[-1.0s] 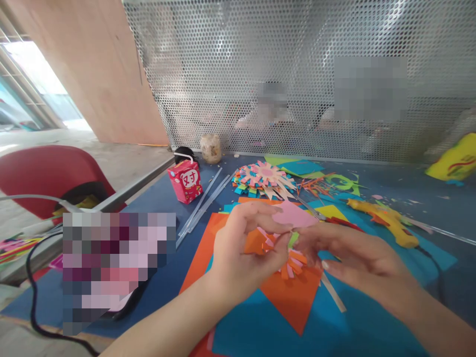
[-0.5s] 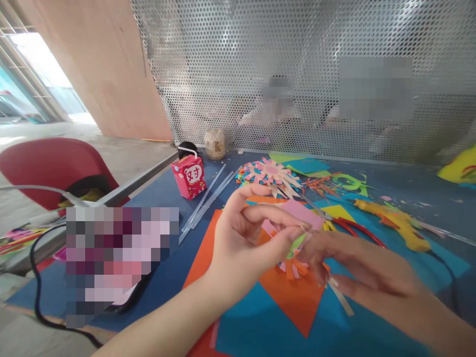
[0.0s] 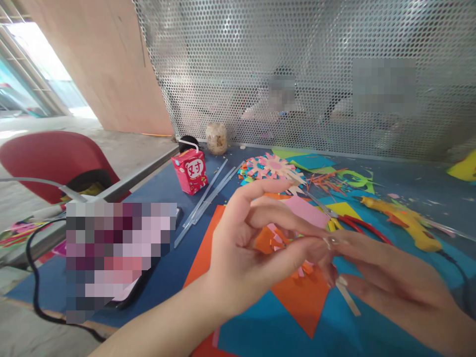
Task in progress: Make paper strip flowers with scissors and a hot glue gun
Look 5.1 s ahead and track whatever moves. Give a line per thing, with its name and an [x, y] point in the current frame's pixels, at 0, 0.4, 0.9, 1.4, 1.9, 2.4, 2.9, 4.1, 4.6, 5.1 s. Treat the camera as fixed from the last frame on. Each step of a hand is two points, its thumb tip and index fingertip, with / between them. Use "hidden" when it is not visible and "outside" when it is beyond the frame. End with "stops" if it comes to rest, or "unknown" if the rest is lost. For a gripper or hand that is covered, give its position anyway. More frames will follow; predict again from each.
left hand: [316, 241]/[293, 190] [309, 231]/[289, 181] [317, 234]/[297, 161] [317, 229]/[293, 161] [308, 230]/[294, 165] [308, 233]/[292, 189] [314, 233]/[297, 187] [256, 294]/[272, 270] [313, 343]/[342, 323] outside
right hand: [339, 279]/[333, 247] [336, 290]/[315, 247] [336, 262]/[324, 238] [334, 265]/[329, 234] [327, 261]/[313, 229] [323, 272]/[313, 238] [318, 281]/[301, 238] [366, 223]/[372, 181] [360, 198]/[349, 181] [377, 222]/[412, 245]

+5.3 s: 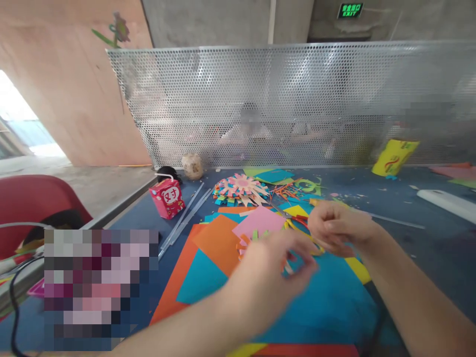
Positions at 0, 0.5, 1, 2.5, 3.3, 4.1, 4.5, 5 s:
multicolored paper strip flower: [251, 244] [251, 244] [251, 244] [251, 244] [251, 254] [255, 253] stops
left hand: [315, 270]/[318, 265] [287, 216]/[280, 210] [286, 230]/[283, 218] [261, 219]/[266, 219] [254, 231]/[261, 232] [255, 234]/[258, 241] [254, 229]/[261, 232] [253, 233]/[259, 229]
right hand: [321, 228]/[332, 239] [297, 199]/[277, 200] [314, 193]/[276, 198] [274, 239]/[263, 242] [267, 244]/[259, 249] [309, 198]/[302, 204] [269, 244]/[260, 241] [265, 249]/[258, 252]

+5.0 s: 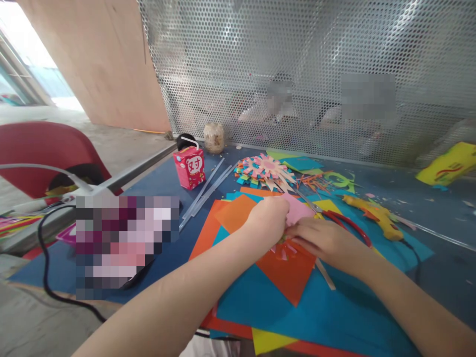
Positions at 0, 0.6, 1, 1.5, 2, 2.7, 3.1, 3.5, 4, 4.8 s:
yellow hot glue gun: [376, 214] [376, 214] [376, 214] [376, 214] [376, 214] [376, 214] [376, 214] [376, 214] [376, 214] [386, 208]
left hand: [280, 219]/[286, 216] [281, 220]/[289, 217] [300, 216]/[307, 211] [304, 202]/[299, 193] [295, 198]/[308, 196] [306, 197]/[312, 197] [328, 206]/[329, 208] [337, 206]/[326, 222] [372, 301]/[451, 321] [292, 211]/[290, 200]
right hand: [296, 239]/[285, 240] [330, 242]/[317, 218] [306, 216]/[300, 204] [317, 207]/[313, 192] [310, 214]/[307, 191] [352, 195]/[341, 178] [362, 181]/[355, 172] [364, 184]/[346, 183] [368, 198]/[373, 198] [365, 209]/[371, 210]

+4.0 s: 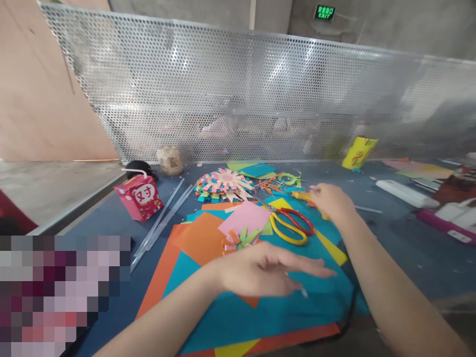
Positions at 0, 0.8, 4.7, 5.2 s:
multicolored paper strip flower: [240, 243] [240, 243] [228, 227] [226, 219]
yellow hot glue gun: [312, 199] [313, 199] hidden [282, 197]
left hand: [296, 282]/[337, 278] [243, 220]/[243, 210] [227, 220]/[224, 212] [223, 213]/[220, 206]
right hand: [307, 192]/[311, 190] [309, 201]/[314, 200] unknown

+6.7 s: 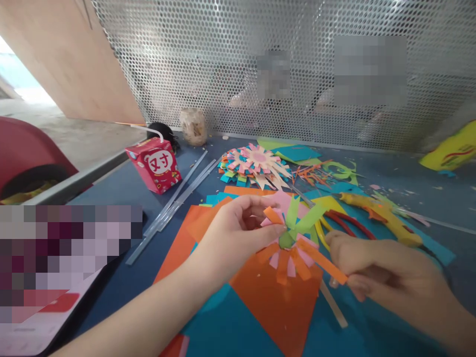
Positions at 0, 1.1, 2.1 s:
multicolored paper strip flower: [287, 239] [295, 250] [320, 288]
left hand: [289, 227]/[279, 207] [297, 241]/[291, 221] [279, 320]/[281, 323]
right hand: [347, 281]/[351, 292] [319, 261]/[335, 283] [354, 234]/[330, 249]

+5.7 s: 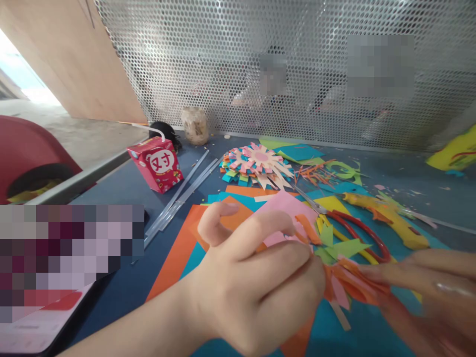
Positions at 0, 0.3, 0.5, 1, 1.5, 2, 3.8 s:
multicolored paper strip flower: [332, 264] [322, 250] [323, 267] [321, 270] [323, 270] [325, 252] [322, 257]
left hand: [300, 266]/[307, 278] [312, 261]/[305, 259] [319, 262]/[306, 259] [320, 268]/[305, 266] [318, 266]/[305, 262] [288, 261]/[305, 275] [302, 266]/[305, 277]

